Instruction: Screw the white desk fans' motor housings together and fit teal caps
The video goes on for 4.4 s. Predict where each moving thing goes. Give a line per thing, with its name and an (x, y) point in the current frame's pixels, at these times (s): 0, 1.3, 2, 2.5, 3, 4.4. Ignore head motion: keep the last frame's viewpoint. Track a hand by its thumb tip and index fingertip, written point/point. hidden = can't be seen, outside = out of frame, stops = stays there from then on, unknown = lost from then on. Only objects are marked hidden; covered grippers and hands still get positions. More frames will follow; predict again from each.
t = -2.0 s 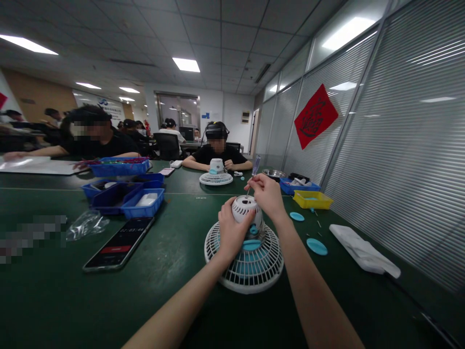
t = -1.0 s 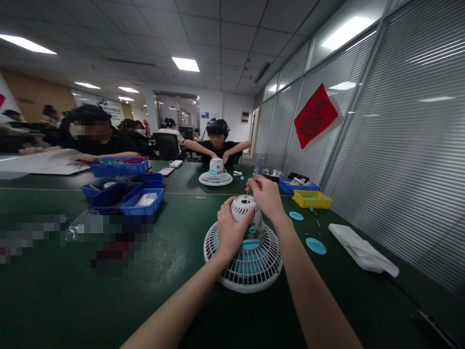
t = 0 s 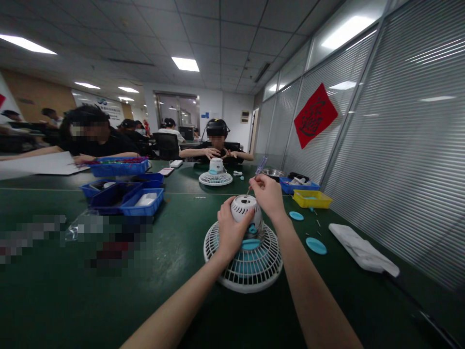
purple-handled screwdriver: (257, 174) (277, 175) (288, 180) (278, 188) (259, 197) (259, 199)
teal oval cap: (251, 243) (251, 243) (249, 243) (247, 198) (237, 195) (245, 200)
left hand: (248, 209)/(237, 199) (247, 210)/(237, 199) (253, 234)/(246, 235) (243, 198)/(235, 208) (234, 184)/(227, 198) (226, 203)/(238, 199)
right hand: (251, 180)/(250, 185) (261, 181)/(258, 187) (266, 174)/(262, 184) (256, 184)/(255, 194) (242, 193)/(243, 197) (251, 197)/(248, 199)

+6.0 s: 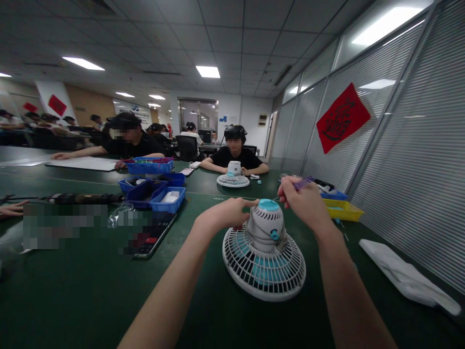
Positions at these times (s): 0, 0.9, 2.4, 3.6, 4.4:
white desk fan with teal knob: (264, 250) (267, 250) (267, 245) (268, 219) (267, 204)
purple-handled screwdriver: (295, 187) (292, 186) (331, 191) (310, 204) (301, 209)
left hand: (246, 217)/(259, 202) (247, 216)/(256, 203) (283, 300)/(295, 250) (279, 250)/(274, 250) (250, 230)/(248, 215)
right hand: (281, 179)/(280, 196) (273, 178)/(274, 197) (303, 184)/(304, 199) (285, 204)/(285, 215) (279, 210)/(283, 221)

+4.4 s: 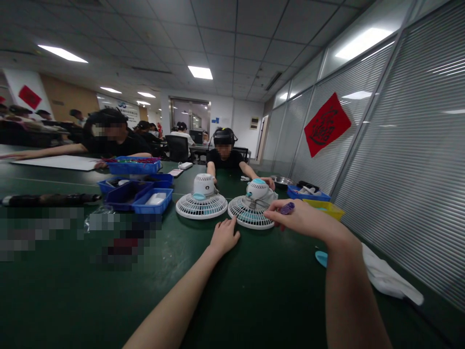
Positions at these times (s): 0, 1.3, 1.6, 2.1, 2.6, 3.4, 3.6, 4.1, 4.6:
white desk fan with teal knob: (254, 206) (225, 176) stops
white desk fan without knob: (202, 200) (203, 199) (203, 199) (208, 204) (211, 216) (223, 264) stops
purple-handled screwdriver: (285, 209) (281, 212) (280, 213) (280, 213) (277, 211) (270, 212) (263, 210) (260, 212) (256, 214)
left hand: (238, 231)/(236, 217) (182, 210)/(181, 207) (181, 212)/(182, 207) (178, 212)/(182, 208) unknown
right hand: (264, 211)/(268, 222) (260, 215)/(266, 221) (260, 215)/(265, 221) (259, 215)/(267, 226) (257, 216)/(266, 228) (252, 213)/(260, 226) (249, 209)/(254, 218) (249, 216)/(255, 220) (244, 216)/(249, 218)

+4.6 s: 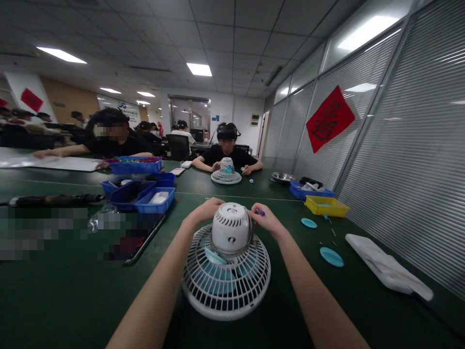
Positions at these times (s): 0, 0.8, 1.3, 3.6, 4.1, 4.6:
purple-handled screwdriver: (259, 211) (266, 213) (278, 203) (264, 223) (259, 226) (258, 226)
small white wad: hidden (255, 216) (241, 196) (223, 185) stops
crumpled white wrapping: hidden hidden hidden (257, 223) (241, 189) (235, 186)
left hand: (233, 208)/(228, 215) (233, 192)/(244, 209) (234, 192)/(245, 209) unknown
right hand: (247, 213)/(252, 215) (253, 216)/(261, 217) (260, 201)/(273, 203) (256, 224)/(260, 226) (255, 228)/(254, 228) (255, 227)/(254, 228)

